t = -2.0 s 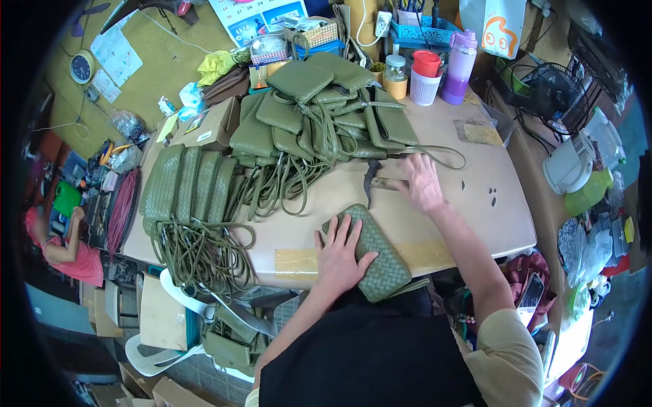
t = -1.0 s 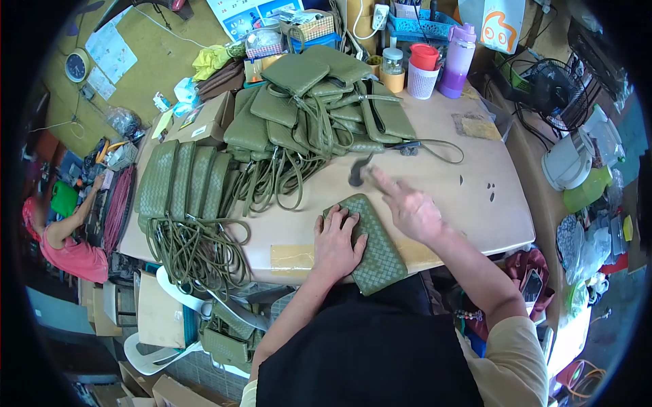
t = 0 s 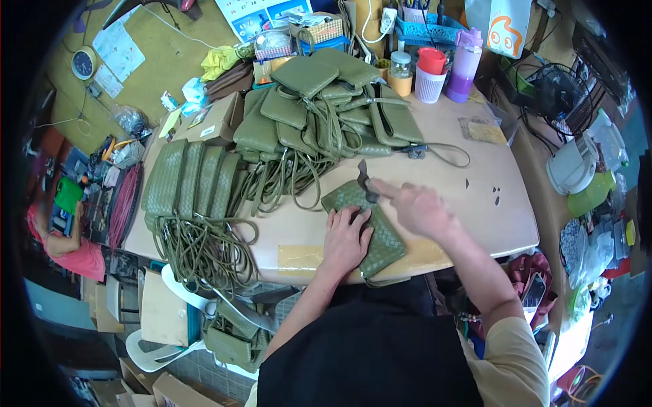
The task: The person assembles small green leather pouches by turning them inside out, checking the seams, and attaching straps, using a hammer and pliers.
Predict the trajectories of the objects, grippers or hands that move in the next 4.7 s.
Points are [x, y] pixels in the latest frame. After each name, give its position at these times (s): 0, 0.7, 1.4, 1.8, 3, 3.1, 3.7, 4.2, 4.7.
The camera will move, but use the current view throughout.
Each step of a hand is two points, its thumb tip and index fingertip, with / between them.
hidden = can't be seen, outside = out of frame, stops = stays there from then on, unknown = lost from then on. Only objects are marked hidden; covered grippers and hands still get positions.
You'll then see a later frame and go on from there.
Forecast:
hammer with wooden handle: [382, 189] [408, 187] [421, 195] [434, 226] [412, 200] [412, 200] [367, 199] [397, 196] [395, 206]
green woven leather pouch: [366, 229] [366, 214] [367, 215] [367, 217] [385, 263] [369, 247] [375, 251] [376, 250] [375, 236]
left hand: [369, 230]/[368, 211] [386, 250]/[379, 230] [388, 262]/[379, 246] [382, 272]/[379, 248] [349, 238]/[343, 227] [345, 221]/[338, 210] [355, 245]/[355, 224] [345, 219]/[344, 215] [353, 219]/[354, 206]
right hand: [397, 200]/[376, 175] [422, 206]/[403, 179] [434, 224]/[420, 194] [444, 248]/[438, 218] [394, 200]/[398, 203] [423, 186]/[434, 172] [383, 218]/[381, 192] [411, 208]/[397, 179] [408, 224]/[400, 197]

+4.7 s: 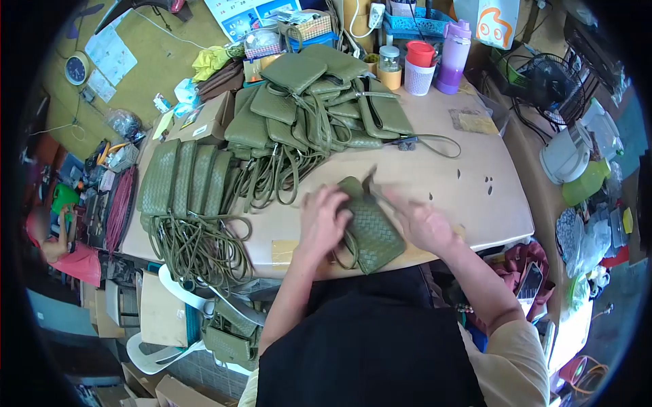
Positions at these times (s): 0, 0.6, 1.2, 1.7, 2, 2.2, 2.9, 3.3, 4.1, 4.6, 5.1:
hammer with wooden handle: [385, 196] [420, 230] [423, 245] [381, 178] stops
green woven leather pouch: [367, 228] [361, 214] [361, 212] [357, 230] [337, 241] [241, 223] [150, 178] stops
green woven leather pouch: [293, 72] [293, 72] [293, 72] [293, 72] [293, 72] [293, 72] [293, 72] [294, 71] [343, 209] stops
small black thread snips: [403, 140] [403, 140] [403, 140] [403, 140] [403, 140] [403, 140] [403, 140] [403, 140] [410, 157] [425, 138] [356, 225]
left hand: [344, 212]/[345, 198] [382, 259]/[377, 242] [379, 256]/[373, 239] [329, 213]/[322, 200] [308, 261]/[313, 252] [225, 246]/[225, 239] [134, 187]/[118, 196] [311, 89]/[289, 93] [333, 257]/[323, 243] [323, 264]/[308, 238] [318, 248]/[312, 245]
right hand: [399, 215]/[390, 188] [430, 248]/[425, 219] [433, 267]/[425, 239] [379, 203]/[378, 175] [364, 221]/[366, 214] [373, 202]/[372, 195] [393, 177]/[391, 171] [418, 160]/[419, 144] [418, 167]/[426, 161] [425, 141]/[422, 141] [353, 213]/[350, 213]

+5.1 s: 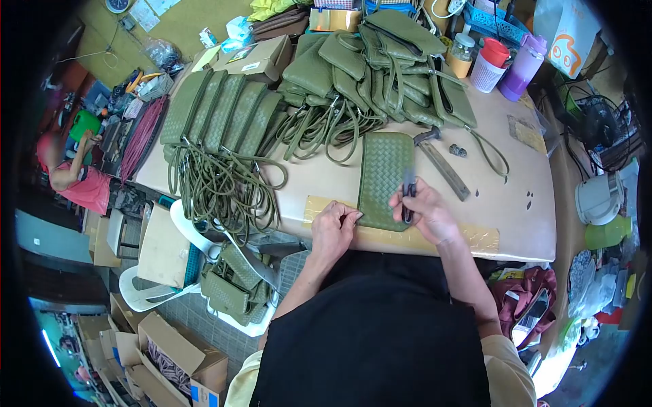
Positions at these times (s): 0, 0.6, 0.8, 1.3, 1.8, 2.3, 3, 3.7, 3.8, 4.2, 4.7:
small black thread snips: [409, 200] [378, 215] [385, 211] [391, 207] [380, 214] [381, 209] [389, 203] [378, 215] [378, 214] [389, 201] [380, 219]
left hand: [357, 215]/[353, 210] [343, 207]/[344, 210] [355, 215]/[353, 203] [364, 213]/[359, 205] [353, 204]/[353, 209] [351, 210]/[350, 213] [358, 209]/[355, 212] [354, 205]/[354, 212] [356, 207]/[353, 213] [357, 215]/[357, 198] [357, 217]/[355, 216]
right hand: [410, 188]/[405, 187] [375, 225]/[378, 201] [379, 221]/[385, 197] [381, 214]/[390, 195] [380, 221]/[382, 205] [379, 215]/[381, 204] [383, 210]/[389, 196] [378, 223]/[381, 211] [378, 222]/[381, 209] [382, 208]/[387, 196] [379, 226]/[382, 213]

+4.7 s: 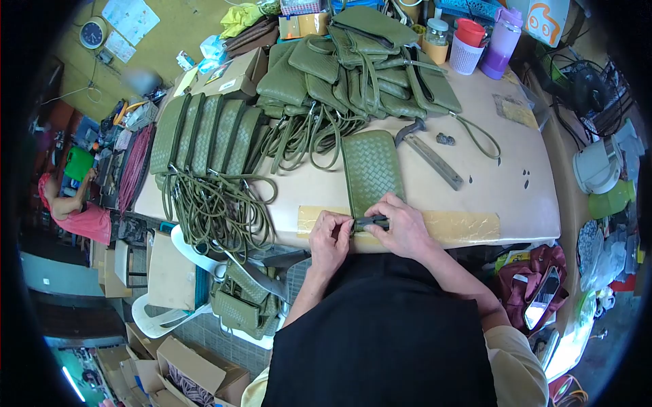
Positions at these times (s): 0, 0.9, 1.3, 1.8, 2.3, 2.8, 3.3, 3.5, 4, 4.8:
green woven leather pouch: [373, 177] [343, 180] [378, 226] [387, 216] [403, 216] [406, 210] [395, 198] [381, 220] [378, 229] [381, 151]
small black thread snips: [372, 221] [392, 202] [419, 189] [428, 161] [429, 160] [455, 156] [458, 164] [454, 164] [444, 171] [463, 151]
left hand: [349, 221]/[347, 221] [365, 212]/[362, 208] [374, 219]/[366, 202] [392, 210]/[383, 185] [399, 187]/[396, 192] [382, 190]/[368, 174] [369, 205]/[365, 185] [393, 190]/[389, 165] [406, 169]/[401, 168] [355, 175]/[354, 177]
right hand: [372, 228]/[374, 214] [378, 215]/[376, 201] [395, 194]/[394, 197] [412, 154]/[406, 175] [416, 154]/[409, 174] [444, 159]/[434, 182] [439, 158]/[432, 163] [436, 160]/[431, 164] [424, 170]/[419, 168] [464, 163]/[469, 143]

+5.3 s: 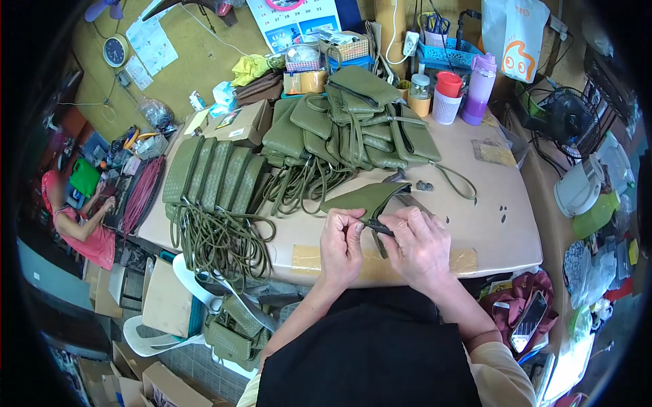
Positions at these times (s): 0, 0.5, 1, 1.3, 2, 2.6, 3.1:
green woven leather pouch: [367, 200] [361, 209] [368, 247] [360, 236] [362, 259] [380, 273] [384, 270]
small black thread snips: [380, 228] [397, 223] [405, 223] [399, 231] [386, 233] [399, 219] [399, 219]
left hand: [358, 223]/[355, 226] [360, 231]/[356, 233] [389, 257]/[370, 208] [363, 248]/[368, 210] [363, 229]/[364, 204] [364, 241]/[370, 229] [366, 232]/[364, 229]
right hand: [387, 237]/[387, 218] [384, 234]/[391, 216] [385, 227]/[386, 232] [398, 237]/[386, 223] [366, 237]/[390, 215] [382, 235]/[388, 225] [382, 234]/[392, 225]

